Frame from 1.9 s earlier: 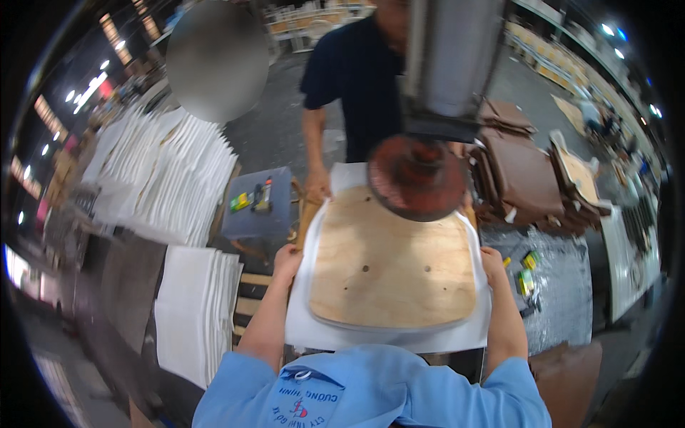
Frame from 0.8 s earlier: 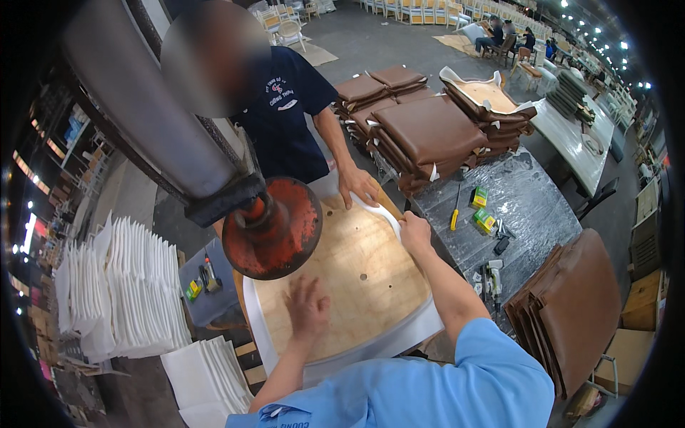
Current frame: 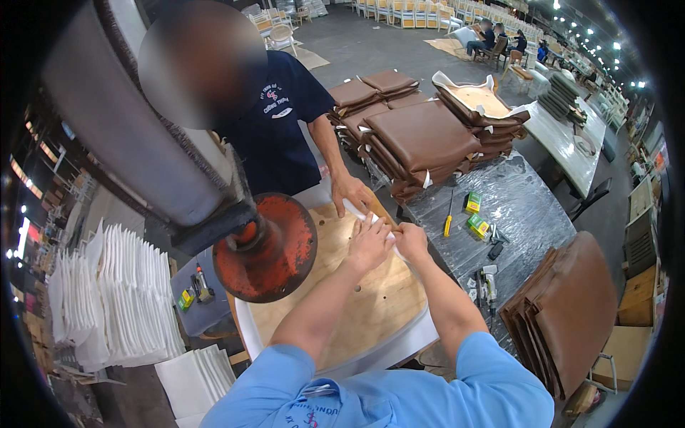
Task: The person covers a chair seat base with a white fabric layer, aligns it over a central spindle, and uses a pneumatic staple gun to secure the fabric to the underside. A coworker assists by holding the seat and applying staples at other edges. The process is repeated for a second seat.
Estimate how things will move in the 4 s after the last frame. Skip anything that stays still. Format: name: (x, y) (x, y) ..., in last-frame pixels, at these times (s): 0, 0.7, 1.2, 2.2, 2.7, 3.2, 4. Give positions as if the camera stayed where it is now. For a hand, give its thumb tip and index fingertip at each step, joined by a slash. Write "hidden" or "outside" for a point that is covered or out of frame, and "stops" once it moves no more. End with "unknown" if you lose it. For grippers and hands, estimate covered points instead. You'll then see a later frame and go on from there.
white padding fabric sheet: (377, 355) (379, 357) (374, 359) (375, 352) (368, 354) (365, 363) (366, 365)
plywood seat base: (337, 287) (338, 291) (336, 289) (318, 293) (318, 293) (325, 291) (326, 292)
left hand: (393, 240)/(389, 225) (391, 246)/(384, 232) (397, 270)/(394, 249) (232, 339)/(228, 335) (274, 360)/(272, 360) (262, 346)/(258, 343) (296, 402)/(310, 390)
right hand: (394, 232)/(396, 231) (396, 234)/(402, 236) (419, 264)/(425, 266) (437, 280)/(435, 279) (435, 282)/(434, 279) (418, 276)/(419, 274) (450, 320)/(423, 327)

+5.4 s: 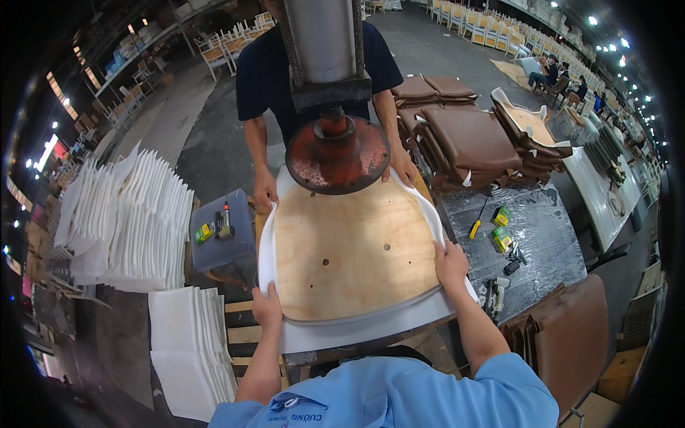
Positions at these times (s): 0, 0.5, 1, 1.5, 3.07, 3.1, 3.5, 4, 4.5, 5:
left hand: (272, 282)/(262, 289) (271, 281)/(262, 289) (264, 265)/(260, 274) (255, 269)/(259, 270) (257, 271)/(258, 276) (255, 270)/(255, 275) (349, 309)/(350, 305) (347, 315)/(345, 308) (339, 292)/(331, 291) (336, 301)/(334, 297)
right hand: (435, 242)/(444, 244) (436, 245)/(444, 248) (434, 246)/(445, 246) (446, 221)/(445, 230) (428, 236)/(433, 239) (429, 235)/(433, 239) (436, 271)/(446, 270) (436, 263)/(444, 265) (392, 267)/(402, 274) (380, 291)/(393, 301)

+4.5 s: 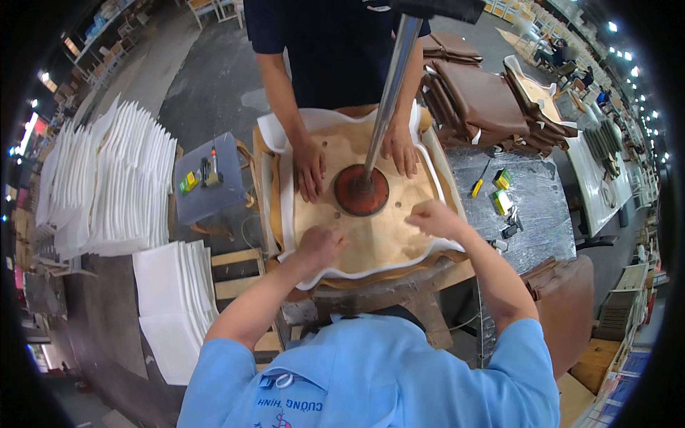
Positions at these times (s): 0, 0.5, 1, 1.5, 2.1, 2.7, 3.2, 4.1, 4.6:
white padding fabric sheet: (366, 274) (366, 274) (366, 274) (366, 274) (379, 264) (389, 264) (381, 270) (373, 265) (370, 271)
brown leather seat cover with tan backing: (368, 282) (368, 282) (368, 282) (368, 282) (372, 277) (396, 272) (383, 277) (370, 280) (365, 281)
left hand: (346, 244)/(337, 243) (344, 254)/(341, 250) (342, 246)/(338, 243) (363, 287)/(376, 295) (390, 261)/(409, 274) (406, 261)/(415, 289) (345, 287)/(363, 298) (354, 275)/(361, 295) (340, 274)/(351, 293)
right hand: (406, 219)/(415, 227) (392, 244)/(405, 255) (404, 224)/(402, 230) (427, 258)/(419, 269) (414, 248)/(412, 279) (429, 252)/(439, 274) (411, 270)/(405, 296) (377, 267)/(383, 291) (378, 269)/(371, 293)

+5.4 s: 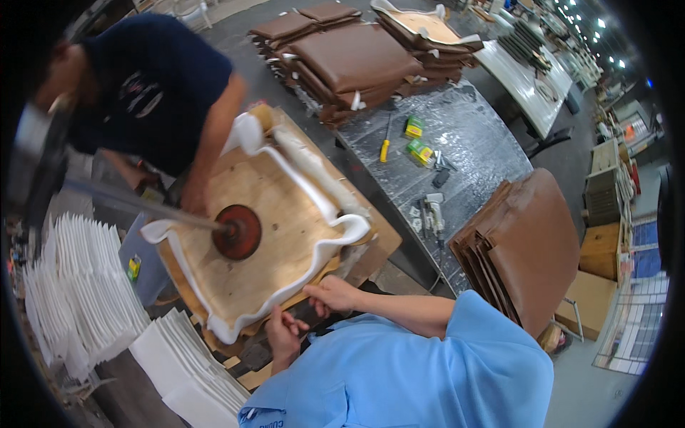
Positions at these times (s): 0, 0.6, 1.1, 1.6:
brown leather seat cover with tan backing: (294, 300) (309, 291) (325, 272) (327, 251)
pneumatic staple gun: (433, 214) (436, 223) (435, 219) (411, 266)
left hand: (271, 305)/(289, 319) (322, 313)/(309, 293) (330, 282)/(318, 275) (331, 250)/(323, 248)
right hand: (304, 289)/(313, 308) (433, 219)/(440, 213) (428, 218)/(441, 203) (398, 269)/(401, 252)

